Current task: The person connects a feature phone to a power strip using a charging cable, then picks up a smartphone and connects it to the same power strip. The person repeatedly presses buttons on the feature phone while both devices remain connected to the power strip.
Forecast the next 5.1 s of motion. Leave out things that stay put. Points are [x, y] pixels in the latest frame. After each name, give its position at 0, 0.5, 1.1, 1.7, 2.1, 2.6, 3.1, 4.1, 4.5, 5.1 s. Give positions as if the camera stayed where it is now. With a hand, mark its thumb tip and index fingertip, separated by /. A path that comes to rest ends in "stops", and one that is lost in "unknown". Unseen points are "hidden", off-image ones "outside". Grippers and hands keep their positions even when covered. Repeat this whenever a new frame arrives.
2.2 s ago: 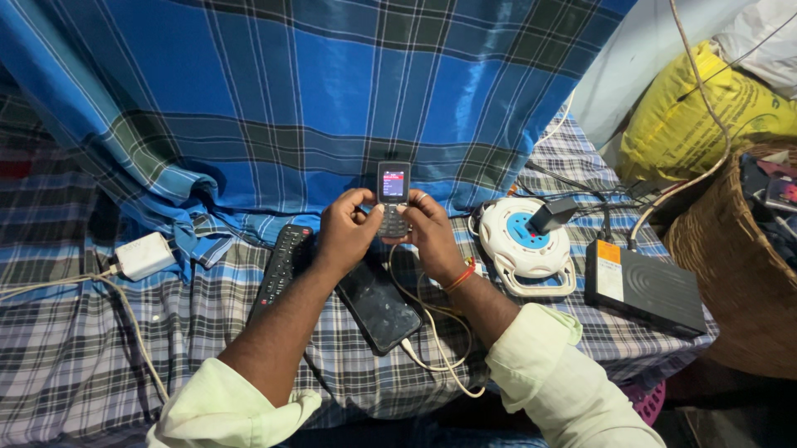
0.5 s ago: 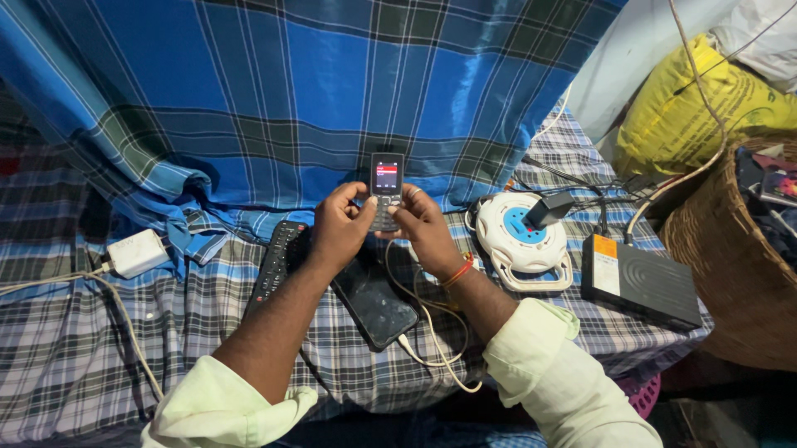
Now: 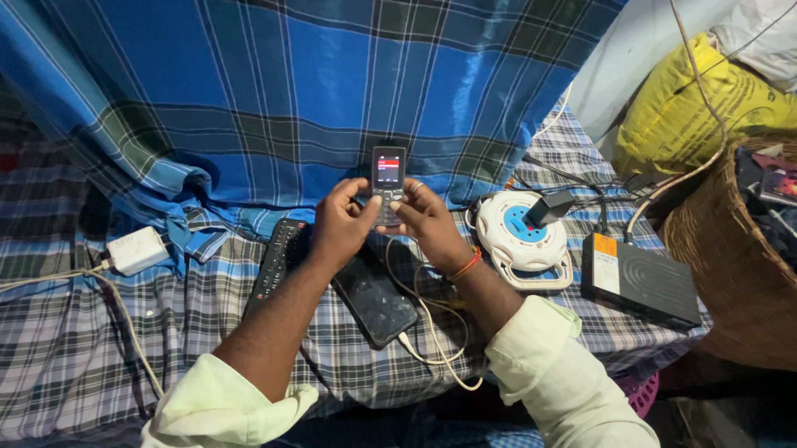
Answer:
black keypad feature phone: [387, 187] [390, 184] [393, 186] [394, 186] [392, 186] [387, 185] [386, 187] [378, 197] [390, 202] [407, 219]
white charger plug: hidden [460, 270] [460, 270] [460, 270] [460, 270] [460, 270] [460, 270] [460, 270] [461, 271] [599, 215]
white charging cable: [432, 329] [432, 329] [432, 329] [432, 329] [432, 329] [432, 329] [432, 329] [432, 329] [435, 330] [495, 321]
left hand: [378, 199]/[373, 184] [389, 209]/[378, 185] [386, 209]/[376, 184] [386, 206]/[381, 189] [383, 205]/[378, 189] [381, 203]/[370, 182] [382, 201]/[372, 189] [398, 216]/[377, 206] [404, 226]/[386, 210] [421, 236]/[406, 215]
right hand: [394, 203]/[387, 183] [410, 198]/[391, 181] [406, 198]/[392, 183] [409, 196]/[394, 183] [406, 198]/[392, 185] [401, 199]/[391, 181] [400, 199]/[389, 180] [450, 225]/[449, 213] [454, 293]/[455, 252] [573, 220]/[579, 212]

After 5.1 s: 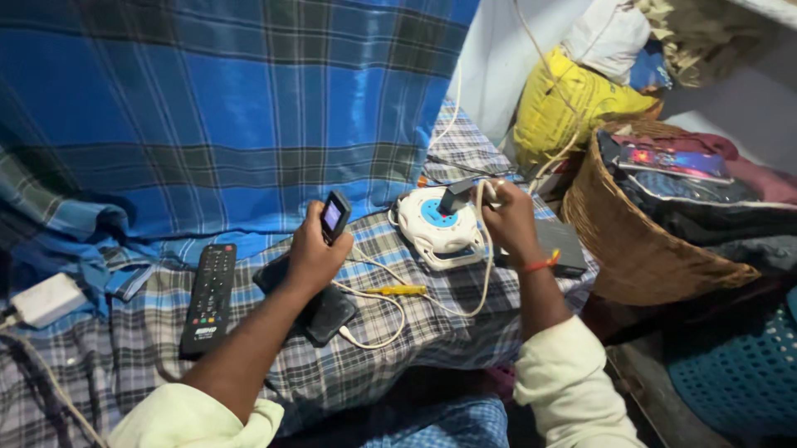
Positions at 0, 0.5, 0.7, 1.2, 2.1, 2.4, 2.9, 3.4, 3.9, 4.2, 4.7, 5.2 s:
black keypad feature phone: [333, 219] [440, 242] [443, 250] [443, 253] [444, 257] [445, 255] [444, 255] [443, 255] [418, 219] [392, 204] [395, 210] [384, 207]
white charger plug: [492, 192] [480, 189] [475, 185] [475, 181] [474, 183] [475, 174] [495, 147] [489, 165] [498, 178] [477, 190] [464, 189] [462, 193]
white charging cable: [423, 296] [445, 300] [444, 297] [447, 297] [449, 294] [449, 292] [448, 277] [434, 281] [436, 266] [433, 270] [425, 270] [421, 267]
black power adapter: [457, 195] [460, 198] [459, 196] [459, 194] [458, 198] [462, 193] [477, 166] [479, 182] hidden hidden hidden hidden
left hand: [347, 232]/[331, 216] [434, 255]/[445, 227] [429, 260]/[449, 231] [426, 264]/[446, 225] [421, 269]/[445, 223] [424, 266]/[445, 223] [421, 267]/[444, 226] [424, 266]/[447, 224] [419, 235]/[416, 203] [405, 211]/[396, 202] [407, 219]/[395, 213] [398, 216]/[383, 215]
right hand: [474, 200]/[478, 192] [467, 205]/[460, 182] [462, 203]/[455, 185] [465, 202]/[457, 185] [467, 202]/[457, 183] [466, 205]/[461, 185] [483, 174]/[484, 156] [477, 183]/[486, 170] [493, 164]/[485, 165] [468, 187]/[474, 184] [465, 185]/[474, 179] [462, 190]/[473, 189]

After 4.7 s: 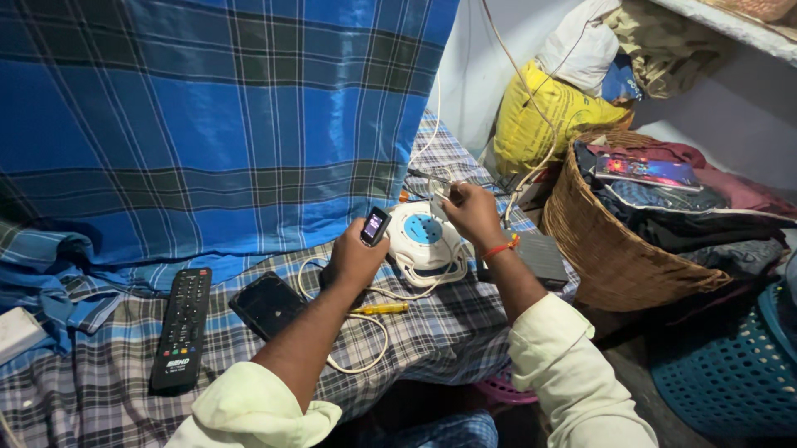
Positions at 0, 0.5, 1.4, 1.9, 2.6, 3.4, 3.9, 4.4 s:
black keypad feature phone: [372, 230] [361, 227] [364, 230] [366, 229] [360, 223] [363, 224] [364, 224] [361, 212]
white charging cable: [401, 297] [395, 295] [399, 294] [398, 291] [387, 315] stops
left hand: [386, 239]/[373, 233] [376, 236]/[361, 235] [377, 239]/[363, 236] [378, 238]/[364, 235] [377, 232]/[359, 230] [381, 232]/[361, 225] [383, 233]/[359, 223] [386, 220]/[355, 209]
right hand: [442, 202]/[451, 196] [440, 207]/[451, 205] [433, 217]/[448, 209] [432, 217]/[444, 209] [437, 246]/[423, 227] [427, 244]/[411, 226] [467, 229]/[456, 214] [400, 298]/[395, 293]

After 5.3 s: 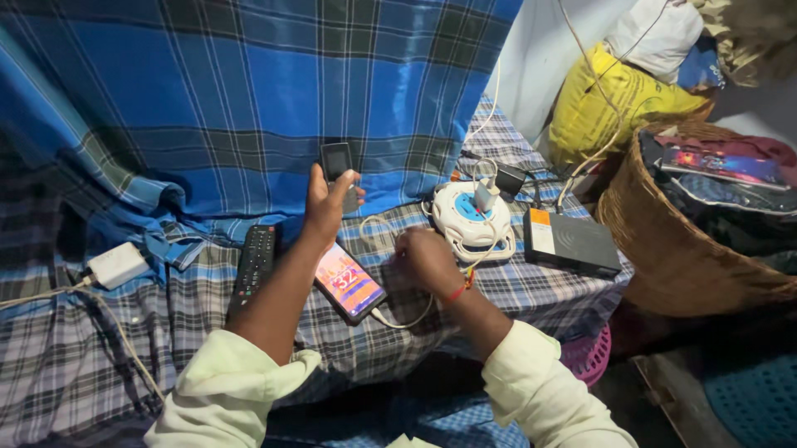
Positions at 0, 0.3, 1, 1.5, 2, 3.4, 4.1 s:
black keypad feature phone: [340, 177] [342, 185] [289, 167] [371, 222] [375, 222] [344, 183] [345, 181]
white charging cable: [396, 249] [384, 261] [381, 257] [393, 259] [399, 255] [387, 233] [363, 236]
left hand: [351, 173]/[343, 173] [348, 177]/[346, 175] [299, 158]/[291, 159] [373, 267]/[371, 208] [369, 280]/[370, 214] [324, 178]/[351, 168] [323, 174]/[355, 170]
right hand: [395, 262]/[398, 254] [384, 286]/[390, 280] [370, 318]/[387, 313] [370, 316]/[385, 315] [360, 300]/[369, 295] [396, 206]/[395, 197] [369, 222]/[371, 217]

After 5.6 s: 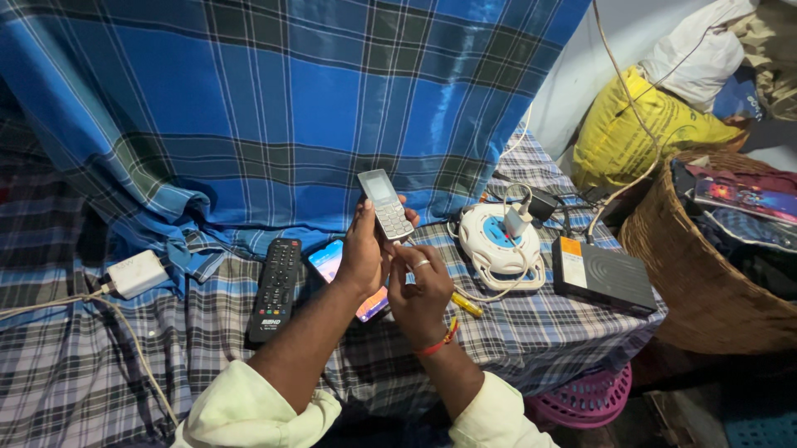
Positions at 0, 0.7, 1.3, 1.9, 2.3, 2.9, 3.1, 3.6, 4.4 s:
black keypad feature phone: [386, 205] [374, 197] [367, 192] [377, 194] stops
white charging cable: [473, 296] [393, 276] stops
left hand: [365, 202]/[394, 199] [352, 193]/[375, 178] [345, 189]/[360, 174] [365, 194]/[367, 193] [380, 202]/[374, 195] stops
right hand: [397, 258]/[397, 246] [406, 229]/[413, 230] [385, 182]/[366, 193] [394, 190]/[379, 183] [395, 192]/[380, 181] [395, 198]/[382, 181] stops

